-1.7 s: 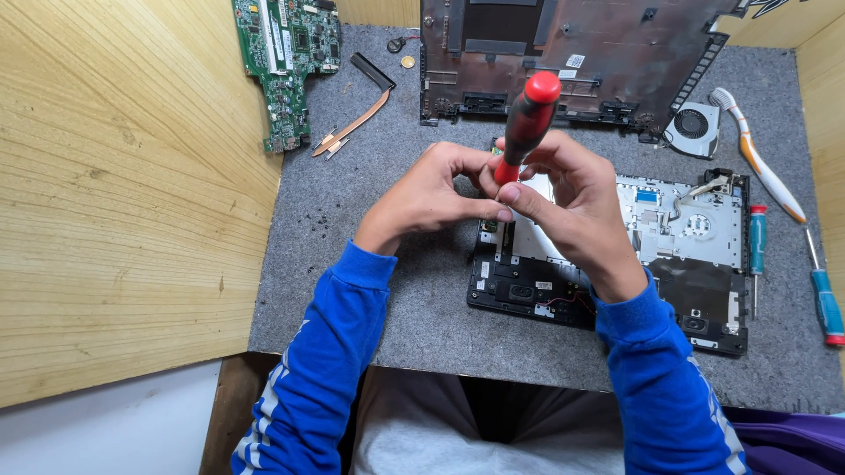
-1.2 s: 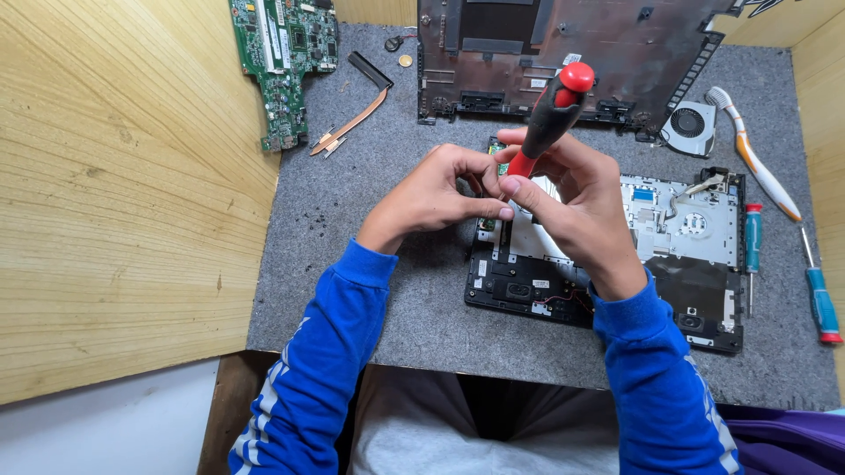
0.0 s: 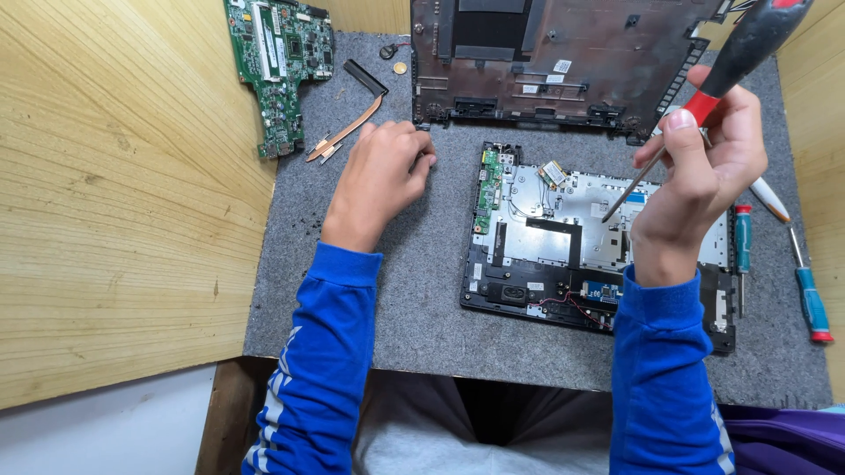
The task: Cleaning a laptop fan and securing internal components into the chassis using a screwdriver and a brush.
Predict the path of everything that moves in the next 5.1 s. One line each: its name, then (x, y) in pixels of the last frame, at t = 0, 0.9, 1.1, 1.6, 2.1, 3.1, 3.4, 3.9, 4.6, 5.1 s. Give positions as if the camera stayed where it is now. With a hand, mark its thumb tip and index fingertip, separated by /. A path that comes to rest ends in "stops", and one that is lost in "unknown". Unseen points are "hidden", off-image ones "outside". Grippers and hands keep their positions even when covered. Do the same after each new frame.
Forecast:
red and black screwdriver: (708, 98) (801, 289) (775, 290) (772, 248) (771, 260) (768, 283) stops
white and orange toothbrush: (758, 185) (758, 185) (758, 185) (758, 185) (774, 132) (583, 155) (571, 166) (591, 157) (516, 208) (518, 208)
small narrow green circuit board: (486, 191) (486, 191) (486, 191) (486, 191) (486, 191) (476, 170) (457, 169) (483, 172) (436, 131) (435, 151)
left hand: (431, 157)/(426, 160) (403, 170)/(431, 155) (413, 161)/(436, 158) (528, 208)/(512, 158) (514, 208)/(511, 163) (480, 171)/(485, 145) (463, 142)/(467, 123) (496, 154)/(495, 124) (430, 115)/(423, 97) (437, 126)/(452, 112)
right hand: (674, 114)/(689, 76) (777, 290)/(806, 275) (759, 295)/(789, 277) (789, 248)/(808, 232) (771, 163)/(784, 164) (597, 185)/(587, 171) (584, 188)/(574, 176) (576, 162)/(593, 172) (520, 210)/(540, 221) (515, 211)/(538, 222)

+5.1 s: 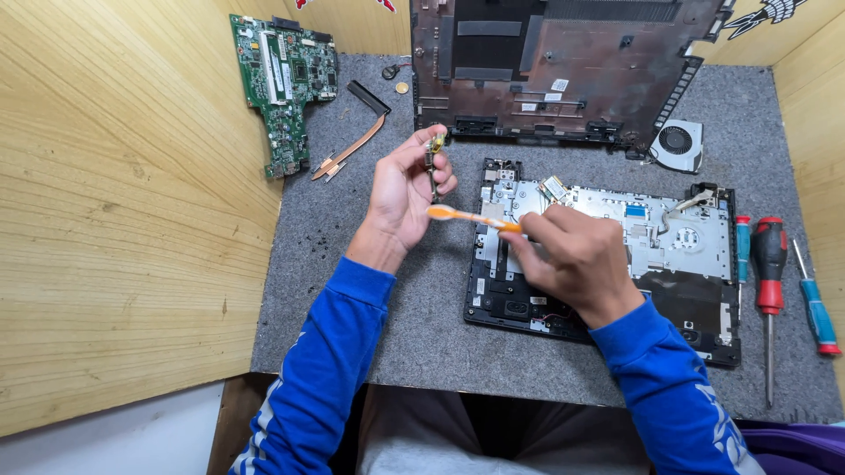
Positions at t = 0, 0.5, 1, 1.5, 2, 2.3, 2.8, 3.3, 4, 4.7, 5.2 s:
white and orange toothbrush: (511, 227) (551, 196) (525, 208) (524, 282) (534, 256) (561, 259) (532, 278) (579, 168) stops
small narrow green circuit board: (433, 169) (461, 195) (461, 194) (456, 165) (471, 168) (477, 173) (480, 172) (493, 175) (500, 186) (488, 196) (484, 201)
open laptop chassis with silver plate: (632, 261) (632, 261) (632, 261) (632, 261) (601, 266) (600, 270) (620, 264) stops
left hand: (433, 146)/(448, 132) (464, 161)/(487, 156) (455, 152)/(472, 133) (444, 162)/(463, 153) (464, 163)/(476, 151) (470, 165)/(486, 160) (469, 164)/(487, 159) (485, 171)/(500, 160) (487, 170)/(499, 175) (483, 193)/(485, 194) (478, 187)/(475, 190)
right hand: (512, 227)/(534, 237) (543, 198)/(564, 209) (520, 213)/(538, 227) (530, 288)/(548, 303) (531, 278)/(551, 286) (558, 279)/(576, 284) (542, 277)/(552, 285) (591, 170)/(591, 148) (521, 192)/(517, 193) (498, 201)/(490, 180) (500, 203)/(490, 182)

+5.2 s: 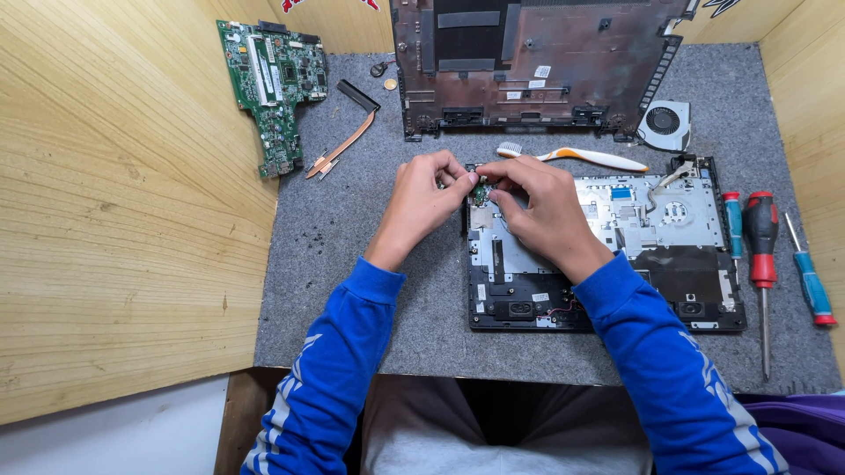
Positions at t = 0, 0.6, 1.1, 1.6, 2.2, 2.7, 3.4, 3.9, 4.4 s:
small narrow green circuit board: (478, 190) (475, 189) (475, 191) (476, 190) (477, 190) (480, 188) (481, 187) (484, 187) (493, 177)
left hand: (470, 176)/(468, 180) (465, 174)/(463, 185) (469, 174)/(460, 184) (469, 174)/(466, 178) (469, 174)/(464, 181) (467, 172)/(460, 165) (460, 143)/(488, 123) (463, 141)/(480, 146) (485, 182)/(488, 160)
right hand: (493, 190)/(481, 170) (486, 193)/(479, 178) (488, 192)/(480, 183) (489, 192)/(482, 185) (493, 186)/(481, 180) (495, 182)/(484, 171) (487, 192)/(494, 155) (496, 182)/(495, 186) (503, 178)/(501, 185)

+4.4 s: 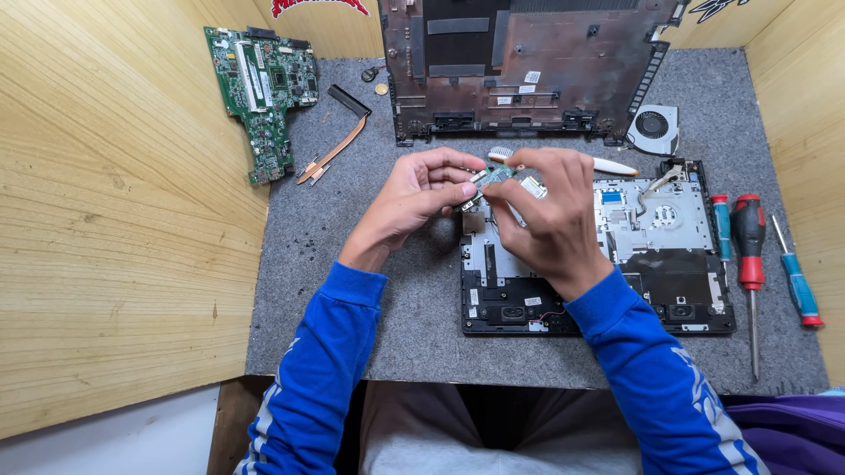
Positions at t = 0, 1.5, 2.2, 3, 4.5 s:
small narrow green circuit board: (485, 182) (474, 214) stops
left hand: (477, 188)/(480, 165) (469, 183)/(474, 170) (462, 191)/(467, 184) (467, 194)/(471, 174) (466, 202)/(471, 182)
right hand: (495, 183)/(492, 190) (482, 224)/(481, 174) (480, 222)/(479, 182) (481, 232)/(470, 209) (477, 233)/(475, 228)

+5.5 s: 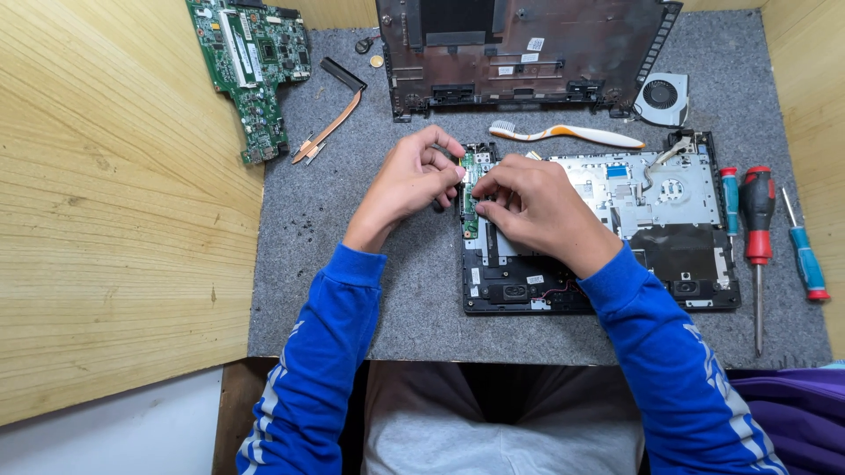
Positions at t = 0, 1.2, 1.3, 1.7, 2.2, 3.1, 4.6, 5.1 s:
right hand: (483, 206)/(477, 195) (483, 209)/(479, 187) (487, 205)/(482, 186) (480, 221)/(470, 190) (479, 218)/(474, 167) (461, 250)/(459, 173) (478, 236)/(468, 212) (475, 239)/(471, 213)

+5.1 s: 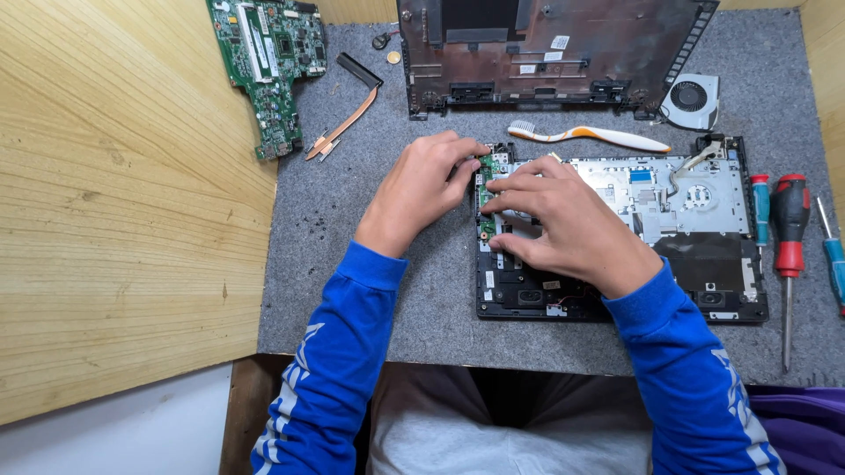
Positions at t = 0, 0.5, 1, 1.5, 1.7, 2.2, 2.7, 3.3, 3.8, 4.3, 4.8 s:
red and black screwdriver: (790, 257) (790, 257) (790, 257) (790, 257) (790, 257) (790, 257) (790, 257) (790, 257) (808, 241) (829, 223) (780, 52)
left hand: (474, 161)/(486, 155) (474, 163)/(488, 152) (477, 164)/(489, 154) (479, 167)/(485, 153) (475, 166)/(484, 156) (472, 162)/(475, 145) (416, 118)/(419, 120) (433, 159)/(429, 146) (431, 153)/(429, 158) (477, 147)/(463, 157) (481, 127)/(485, 134)
right hand: (490, 240)/(487, 213) (487, 234)/(486, 214) (511, 189)/(506, 171) (504, 184)/(497, 167) (505, 185)/(497, 167) (507, 181)/(500, 163) (599, 145)/(600, 126) (607, 146)/(604, 120) (799, 169)/(823, 143) (811, 183)/(833, 156) (775, 42)/(783, 15)

